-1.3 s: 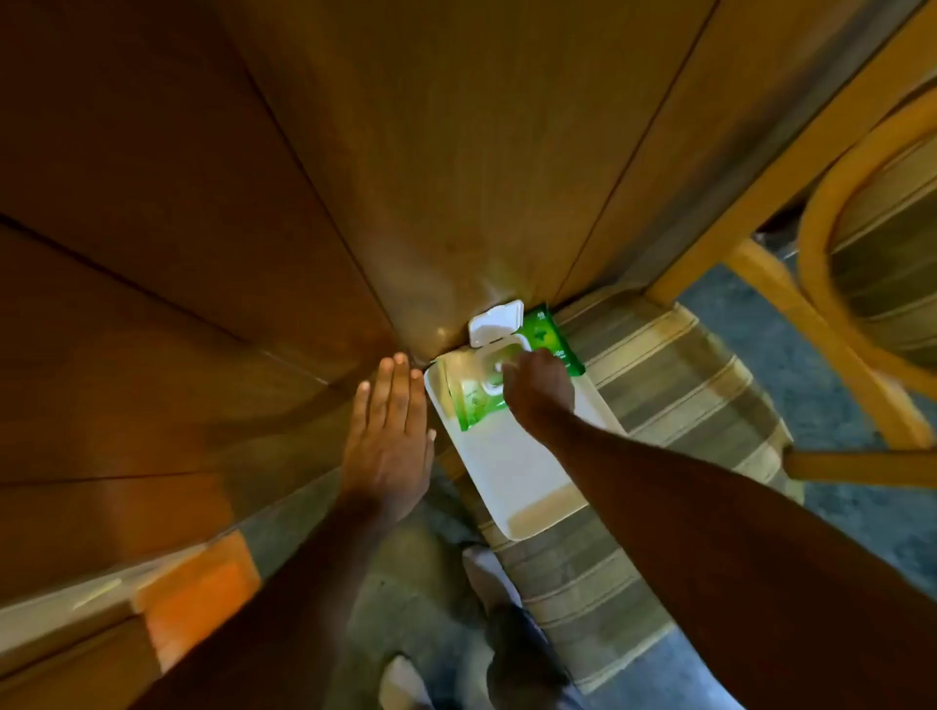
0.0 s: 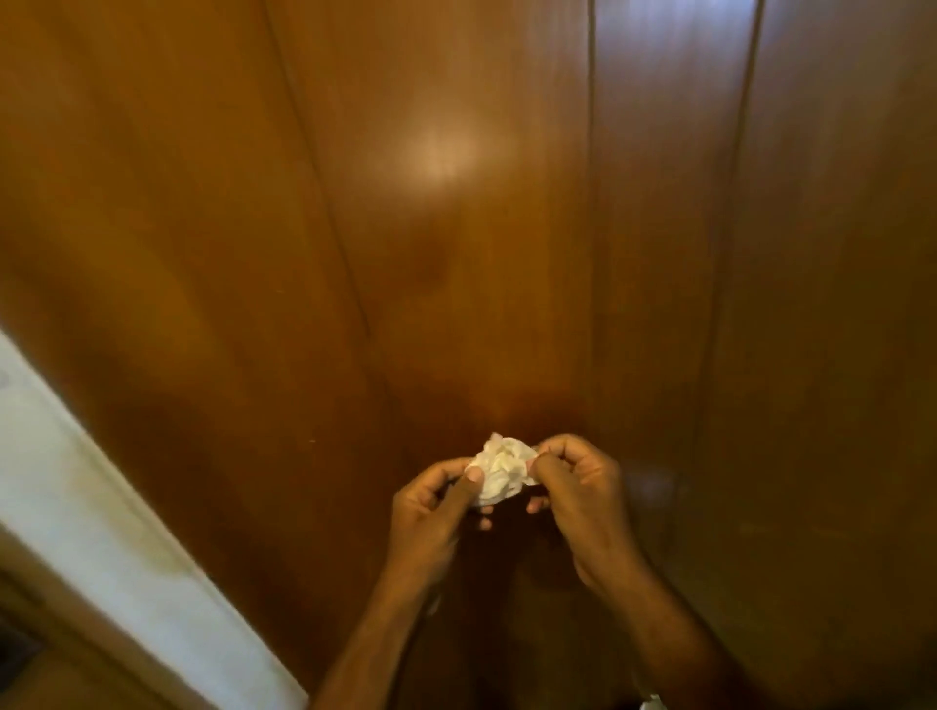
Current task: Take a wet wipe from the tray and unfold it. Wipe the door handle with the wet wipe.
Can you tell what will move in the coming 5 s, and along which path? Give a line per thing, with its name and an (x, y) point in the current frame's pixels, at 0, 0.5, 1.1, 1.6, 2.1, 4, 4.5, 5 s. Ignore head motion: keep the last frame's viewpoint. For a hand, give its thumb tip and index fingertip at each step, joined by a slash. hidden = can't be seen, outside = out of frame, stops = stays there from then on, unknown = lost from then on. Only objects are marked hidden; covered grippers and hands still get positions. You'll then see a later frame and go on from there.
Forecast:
white wet wipe: (502, 467) (409, 451) (382, 487) (393, 505) (318, 505) outside outside outside
left hand: (463, 463)/(475, 455) (312, 454)/(310, 433) (304, 482)/(311, 441) (292, 462)/(303, 438) (197, 504)/(192, 486) outside outside outside
right hand: (534, 457)/(522, 461) (526, 410)/(513, 405) (451, 458)/(445, 453) (427, 494)/(433, 489) (349, 476)/(354, 482) outside outside (15, 590)/(11, 615)

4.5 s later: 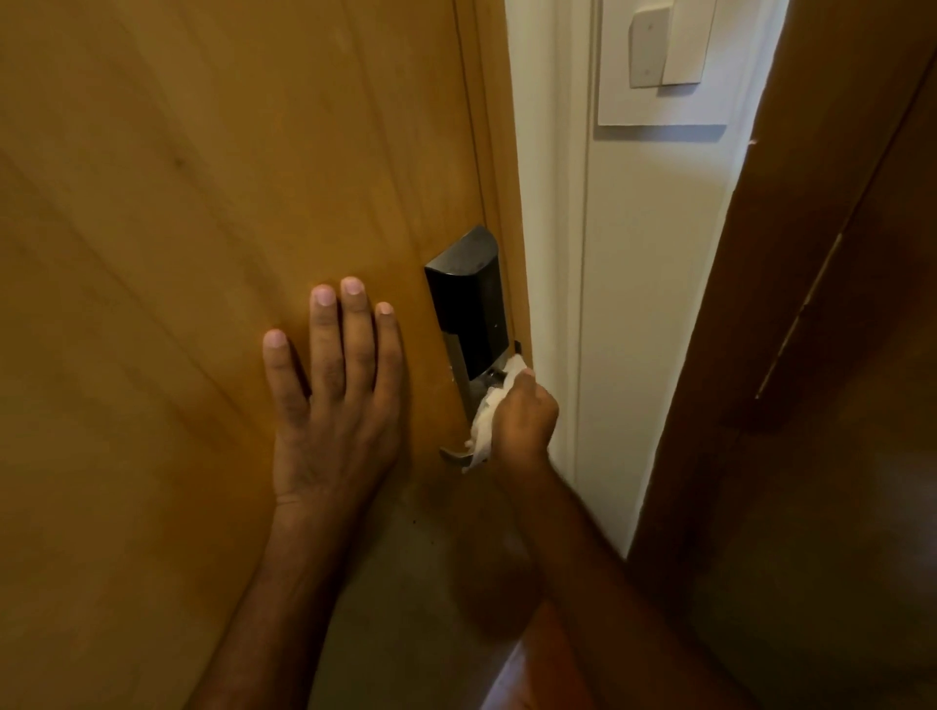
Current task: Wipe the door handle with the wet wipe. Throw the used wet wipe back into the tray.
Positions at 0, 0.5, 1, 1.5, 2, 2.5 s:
white wet wipe: (492, 410) (504, 403) (679, 353) outside outside hidden
left hand: (383, 365)/(369, 299) (387, 363)/(371, 298) (576, 330)/(580, 268) outside outside outside
right hand: (519, 377)/(506, 384) (549, 377)/(523, 393) (689, 344)/(732, 341) outside outside outside

